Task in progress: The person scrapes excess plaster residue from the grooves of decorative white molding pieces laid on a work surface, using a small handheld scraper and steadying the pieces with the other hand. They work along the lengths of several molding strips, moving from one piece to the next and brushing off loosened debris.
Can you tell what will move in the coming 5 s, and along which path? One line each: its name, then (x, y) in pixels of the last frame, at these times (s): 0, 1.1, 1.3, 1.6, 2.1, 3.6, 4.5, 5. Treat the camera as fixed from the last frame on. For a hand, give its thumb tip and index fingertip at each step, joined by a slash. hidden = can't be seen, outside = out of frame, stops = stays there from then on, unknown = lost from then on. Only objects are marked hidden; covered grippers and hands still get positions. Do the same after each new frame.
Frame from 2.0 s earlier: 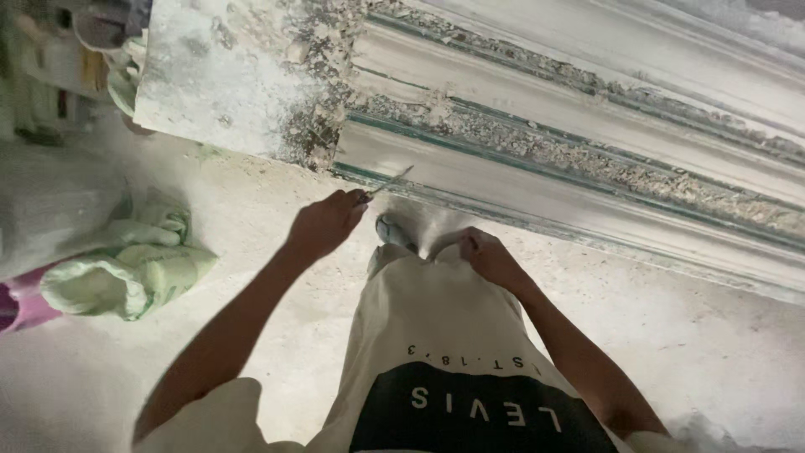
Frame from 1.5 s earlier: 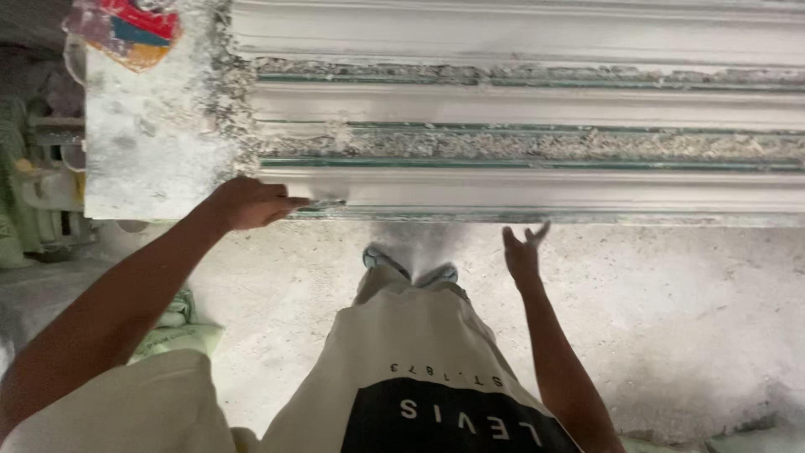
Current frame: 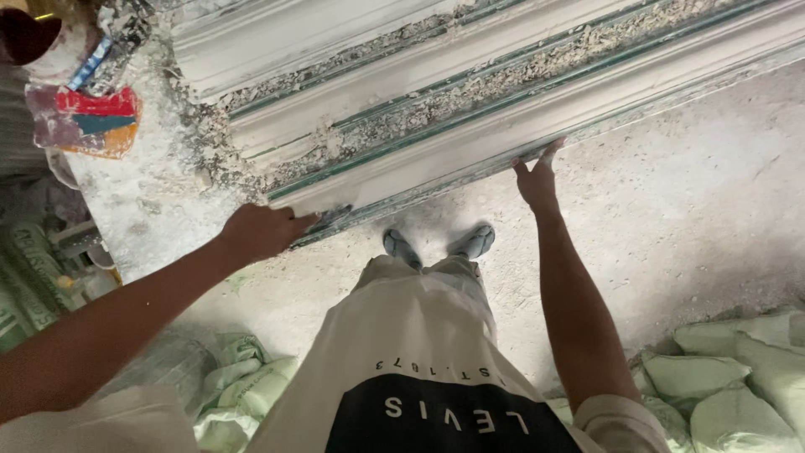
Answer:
small metal scraper with purple handle: (327, 219) (398, 192) (435, 178) (491, 158) (382, 214) (514, 137) (519, 139) (574, 121)
left hand: (308, 231)/(328, 215) (371, 204)/(384, 194) (421, 188)/(430, 180) (464, 167)/(479, 159) (355, 236)/(372, 217) (491, 157)/(494, 141) (508, 148)/(514, 143) (538, 143)/(540, 138)
right hand: (511, 152)/(571, 125) (507, 154)/(572, 124) (510, 153)/(575, 123) (508, 154)/(574, 123) (507, 153)/(574, 125) (608, 126)/(611, 142) (624, 102)/(686, 74) (620, 102)/(691, 74)

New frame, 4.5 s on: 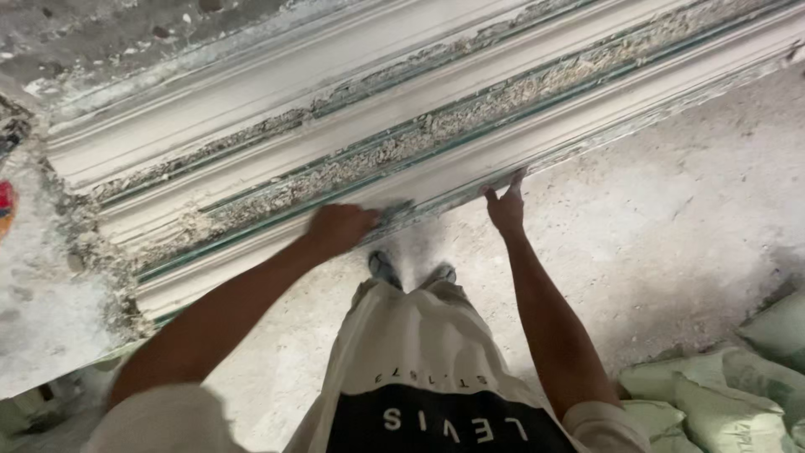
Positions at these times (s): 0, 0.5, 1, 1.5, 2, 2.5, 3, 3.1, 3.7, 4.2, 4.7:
small metal scraper with purple handle: (392, 211) (440, 194) (508, 174) (494, 187) (444, 211) (560, 150) (544, 153) (571, 141) (639, 117) (562, 149) (608, 120)
left hand: (380, 220)/(390, 215) (408, 215)/(412, 210) (487, 190)/(485, 185) (486, 207)/(483, 207) (410, 227)/(424, 214) (534, 162)/(540, 156) (527, 168)/(525, 157) (546, 157)/(538, 160) (625, 125)/(626, 119) (540, 158)/(544, 152) (585, 134)/(589, 131)
right hand: (479, 177)/(531, 151) (477, 177)/(534, 151) (481, 186)/(529, 162) (485, 185)/(531, 164) (518, 220)/(519, 232) (604, 144)/(645, 124) (583, 135)/(641, 110) (588, 136)/(644, 110) (602, 134)/(659, 107) (598, 139)/(645, 113) (668, 129)/(671, 133)

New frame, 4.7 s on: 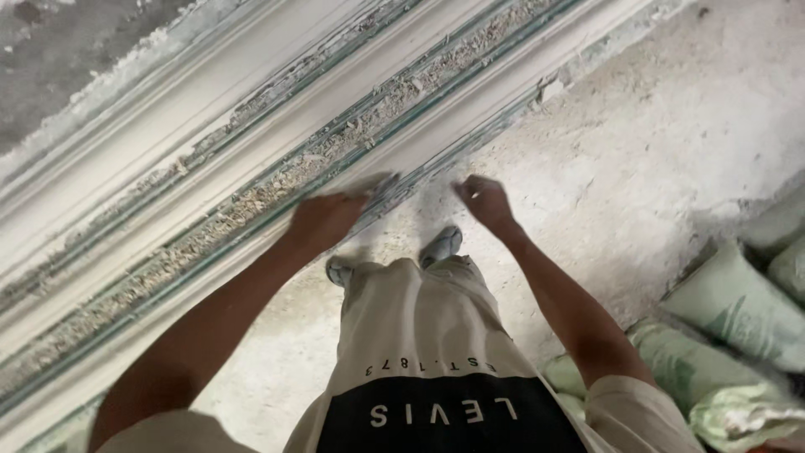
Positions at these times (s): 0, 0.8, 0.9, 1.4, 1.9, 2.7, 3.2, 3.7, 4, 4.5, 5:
small metal scraper with purple handle: (380, 186) (382, 187) (394, 183) (421, 168) (439, 158) (484, 131) (475, 119) (485, 110) (457, 134) (496, 113) (530, 90)
small white plaster chunk: (551, 91) (551, 91) (551, 91) (551, 91) (551, 91) (551, 91) (544, 105) (572, 115) (569, 120) (552, 116) (550, 114)
left hand: (354, 209)/(365, 201) (360, 209)/(371, 196) (378, 201)/(383, 196) (395, 191)/(403, 181) (419, 182)/(420, 177) (454, 152)/(458, 145) (454, 143)/(459, 134) (464, 137)/(472, 121) (444, 156)/(451, 143) (475, 128)/(483, 116) (505, 118)/(500, 113)
right hand: (449, 180)/(457, 181) (451, 150)/(503, 108) (452, 144)/(504, 100) (454, 146)/(507, 100) (458, 143)/(511, 92) (459, 160)/(501, 112) (518, 110)/(537, 78) (568, 101)/(566, 94) (575, 98)/(554, 102) (532, 110)/(548, 82) (530, 105)/(552, 75)

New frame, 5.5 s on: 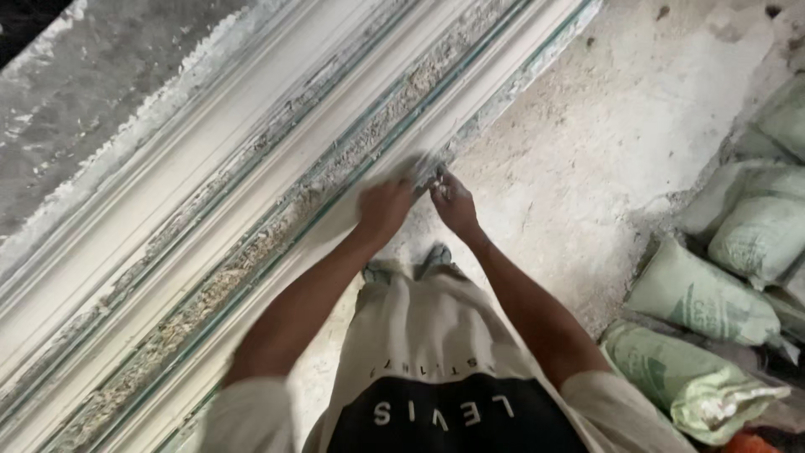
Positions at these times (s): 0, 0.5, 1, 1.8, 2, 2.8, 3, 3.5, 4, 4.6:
small metal scraper with purple handle: (423, 172) (432, 164) (440, 173) (414, 223) (398, 235) (396, 283) (355, 319) (293, 448) outside outside
small white plaster chunk: (440, 187) (450, 194) (466, 201) (452, 229) (432, 238) (449, 248) hidden hidden hidden hidden
left hand: (410, 191)/(408, 183) (416, 190)/(413, 179) (417, 203)/(422, 185) (402, 254)/(398, 234) (389, 264)/(383, 245) (406, 311)/(390, 301) (377, 343)/(362, 336) outside outside outside
right hand: (425, 179)/(436, 157) (440, 183)/(444, 184) (453, 195)/(453, 191) (438, 226)/(438, 227) (419, 241)/(422, 236) (434, 254)/(438, 252) (402, 284)/(411, 280) (321, 399)/(334, 386) outside outside

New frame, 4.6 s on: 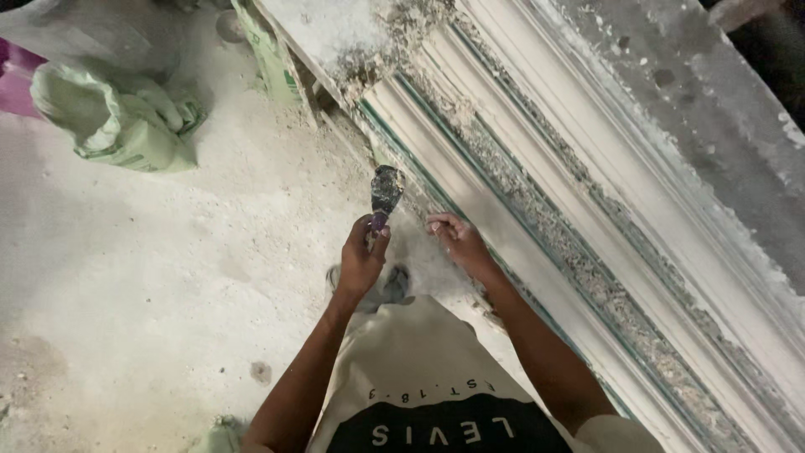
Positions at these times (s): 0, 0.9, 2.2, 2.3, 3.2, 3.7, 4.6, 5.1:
small metal scraper with purple handle: (384, 195) (290, 177) (443, 29) (444, 31) (423, 106) (475, 185) (442, 161) (444, 162)
left hand: (384, 234)/(376, 220) (281, 196)/(292, 169) (445, 48)/(432, 34) (443, 50)/(431, 38) (425, 143)/(420, 146) (414, 150)/(416, 136) (431, 169)/(441, 155) (435, 179)/(447, 159)
right hand: (435, 225)/(429, 219) (462, 173)/(458, 171) (506, 202)/(527, 188) (504, 202)/(526, 188) (459, 175)/(469, 158) (479, 207)/(488, 195) (439, 174)/(452, 163) (434, 189)/(445, 177)

